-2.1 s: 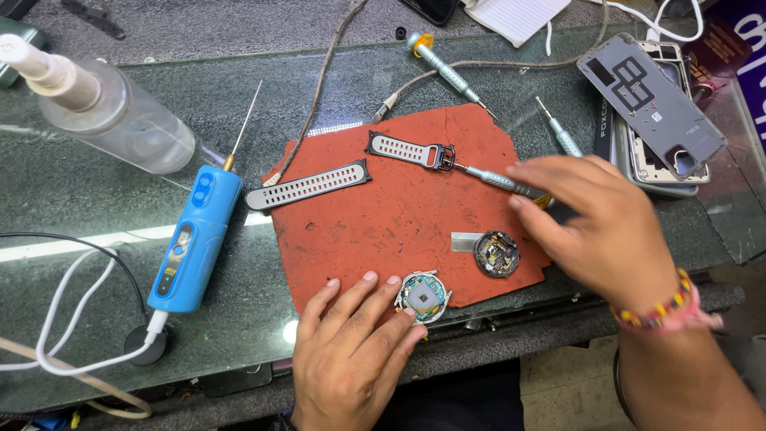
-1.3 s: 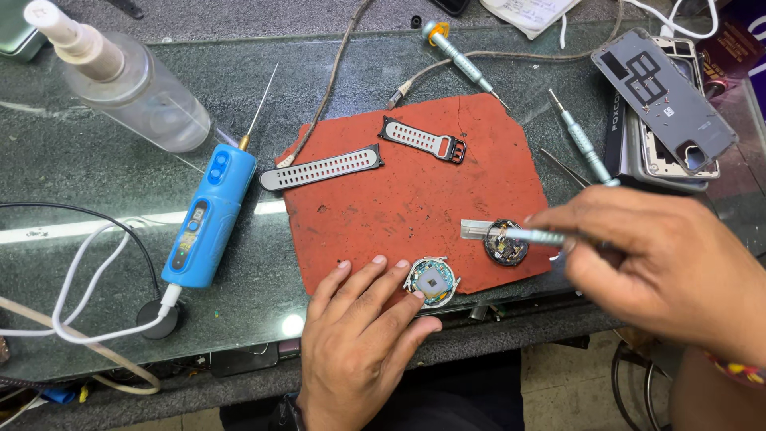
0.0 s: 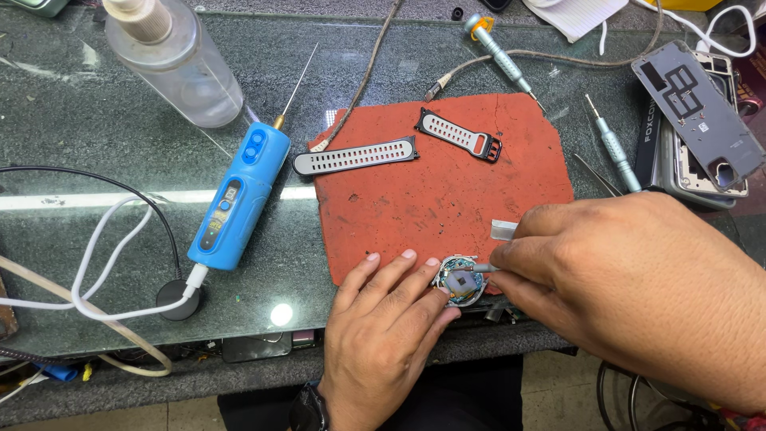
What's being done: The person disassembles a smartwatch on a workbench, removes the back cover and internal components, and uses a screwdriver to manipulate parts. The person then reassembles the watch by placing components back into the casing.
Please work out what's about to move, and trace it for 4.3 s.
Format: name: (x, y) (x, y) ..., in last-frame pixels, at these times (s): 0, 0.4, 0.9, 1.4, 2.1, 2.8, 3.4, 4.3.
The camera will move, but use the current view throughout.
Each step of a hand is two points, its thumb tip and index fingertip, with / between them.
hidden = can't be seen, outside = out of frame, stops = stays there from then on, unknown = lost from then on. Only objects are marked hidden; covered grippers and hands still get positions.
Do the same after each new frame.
light blue screwdriver with orange cap: (493, 268) (513, 270) (538, 272) (563, 275) (528, 323) (502, 359) (492, 392) hidden
left hand: (452, 315)/(443, 293) (449, 313)/(438, 288) (447, 312)/(437, 289) (451, 323)/(432, 263) (455, 323)/(436, 256) (449, 326)/(411, 267) (446, 325)/(418, 257) (440, 325)/(417, 257)
right hand: (499, 296)/(507, 273) (499, 296)/(512, 292) (479, 303)/(489, 297) (578, 301)/(567, 243) (762, 391)/outside (504, 363)/(510, 338) (491, 398)/(494, 376) (639, 231)/(643, 209)

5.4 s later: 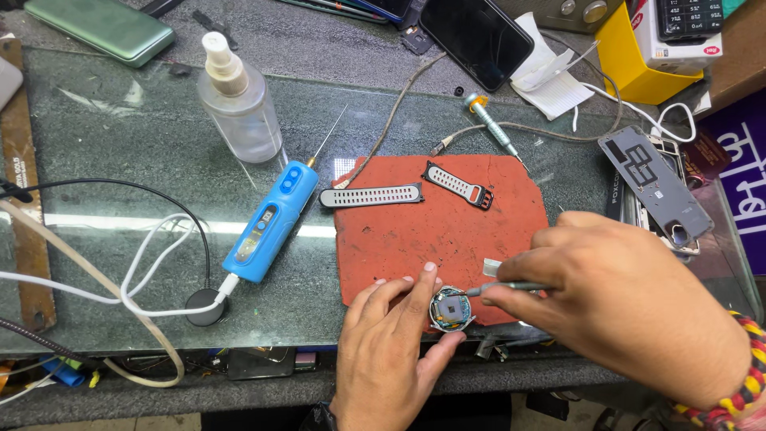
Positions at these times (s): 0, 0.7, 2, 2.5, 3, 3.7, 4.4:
light blue screwdriver with silver cap: (517, 286) (496, 285) hidden hidden hidden (504, 300) (539, 372)
gray felt-lined drawer: (461, 377) (461, 377) (461, 377) (461, 377) (461, 377) (461, 377) (446, 391)
left hand: (459, 341)/(430, 262) (453, 339)/(421, 259) (449, 332)/(420, 255) (452, 334)/(424, 255) (453, 338)/(425, 257) (438, 354)/(402, 285) (405, 424)/(393, 383)
right hand: (498, 310)/(514, 285) (480, 316)/(496, 286) (474, 313)/(483, 298) (476, 329)/(473, 311) (477, 314)/(501, 306) (524, 333)/(515, 301) (563, 390)/(556, 366)

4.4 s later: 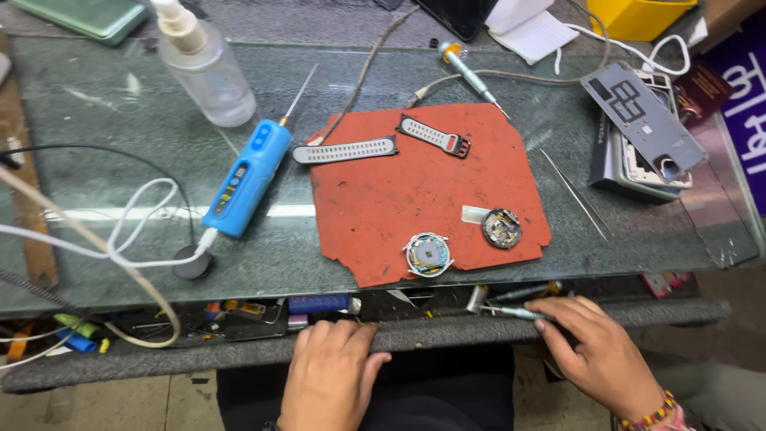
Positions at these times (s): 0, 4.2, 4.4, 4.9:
gray felt-lined drawer: (425, 333) (428, 362) stops
left hand: (385, 362)/(373, 325) (368, 410)/(366, 402) (368, 407)/(366, 399) (380, 400)/(374, 376)
right hand: (542, 329)/(535, 307) (464, 332)/(465, 315) (467, 338)/(470, 320) (488, 369)/(494, 343)

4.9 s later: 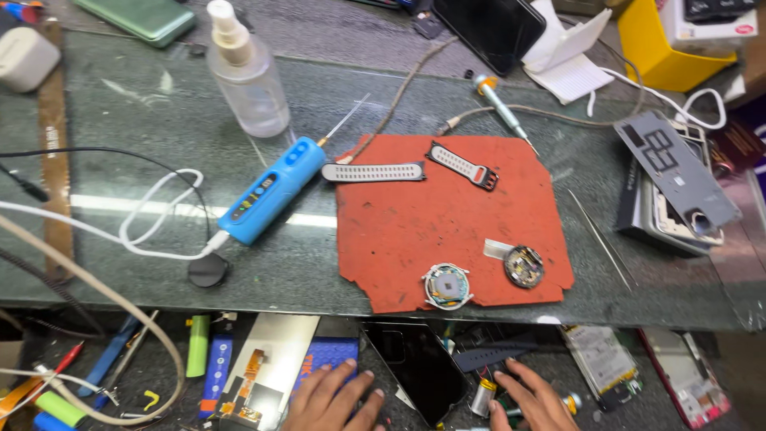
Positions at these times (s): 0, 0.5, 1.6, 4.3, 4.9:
white phone mid-frame: (682, 186) (682, 186) (682, 186) (725, 168) (710, 171)
black phone display with silver back: (414, 369) (419, 368) (361, 410) (301, 339) (301, 339)
blue box with orange lettering: (326, 365) (324, 378) (350, 367) stops
left hand: (378, 422)/(374, 396) (325, 383)/(307, 325) (304, 416)/(307, 384) (389, 384)/(402, 368) (744, 348)/outside
right hand: (492, 398)/(499, 372) (430, 422)/(456, 358) outside/(439, 416) outside outside

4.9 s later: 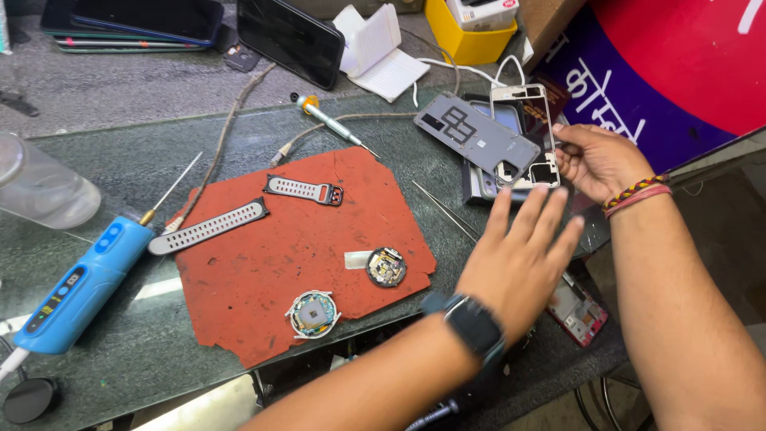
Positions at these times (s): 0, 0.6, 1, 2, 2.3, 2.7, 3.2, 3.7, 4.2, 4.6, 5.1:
dark gray metal screwdriver: hidden (617, 145) (553, 176) (312, 290) (309, 291) hidden hidden hidden hidden hidden (265, 316)
silver smartwatch casing: (312, 315) (312, 315) (312, 315) (312, 317) (307, 318) (306, 318) (302, 318) (297, 319) (293, 318) (291, 318) (284, 320)
left hand: (555, 293)/(577, 212) (576, 269)/(561, 184) (487, 336)/(479, 278) (300, 345)/(249, 286) (296, 344)/(248, 287) (297, 346)/(249, 288) (296, 343)/(247, 288) (294, 345)/(244, 289) (294, 346)/(243, 288) (294, 346)/(242, 289) (268, 332)/(247, 304)
right hand: (560, 125)/(564, 132) (649, 127)/(662, 135) (669, 188)/(643, 188) (312, 312)/(329, 280) (303, 308)/(326, 277) (308, 317)/(337, 301) (304, 332)/(295, 301) (322, 325)/(301, 296) (321, 329)/(293, 293) (333, 331)/(305, 304) (307, 340)/(289, 314)

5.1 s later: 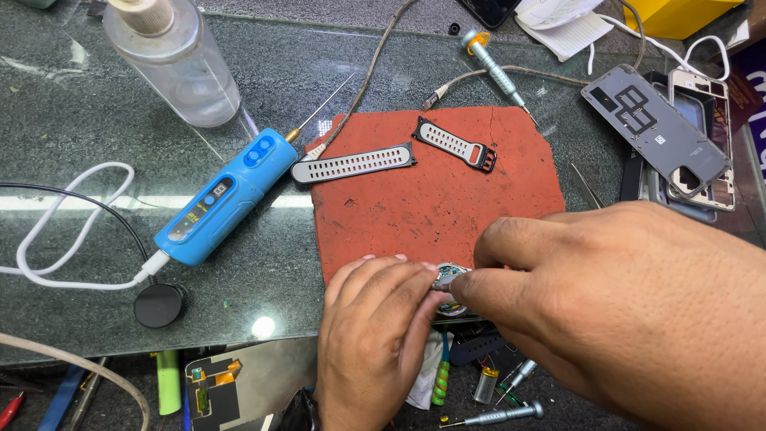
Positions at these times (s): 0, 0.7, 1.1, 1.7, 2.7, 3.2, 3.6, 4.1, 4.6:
dark gray metal screwdriver: (452, 285) (523, 253) (478, 326) (469, 327) (473, 315) (544, 215) (563, 174) (554, 152) (577, 162)
round teal watch circuit board: (450, 289) (450, 289) (450, 288) (449, 287) (456, 289) (483, 269) (504, 230) (501, 214) (506, 221)
left hand: (444, 301)/(429, 265) (406, 292)/(409, 248) (441, 334)/(450, 292) (436, 323)/(435, 298) (434, 323)/(436, 297) (435, 322)/(435, 296) (433, 320)/(433, 297) (431, 323)/(431, 301) (446, 330)/(432, 298)
right hand: (511, 330)/(483, 292) (542, 288)/(536, 253) (463, 319)/(487, 293) (455, 318)/(480, 290) (473, 326)/(477, 281) (506, 284)/(535, 248) (525, 237)/(558, 211) (518, 208)/(551, 198) (528, 211)/(567, 207)

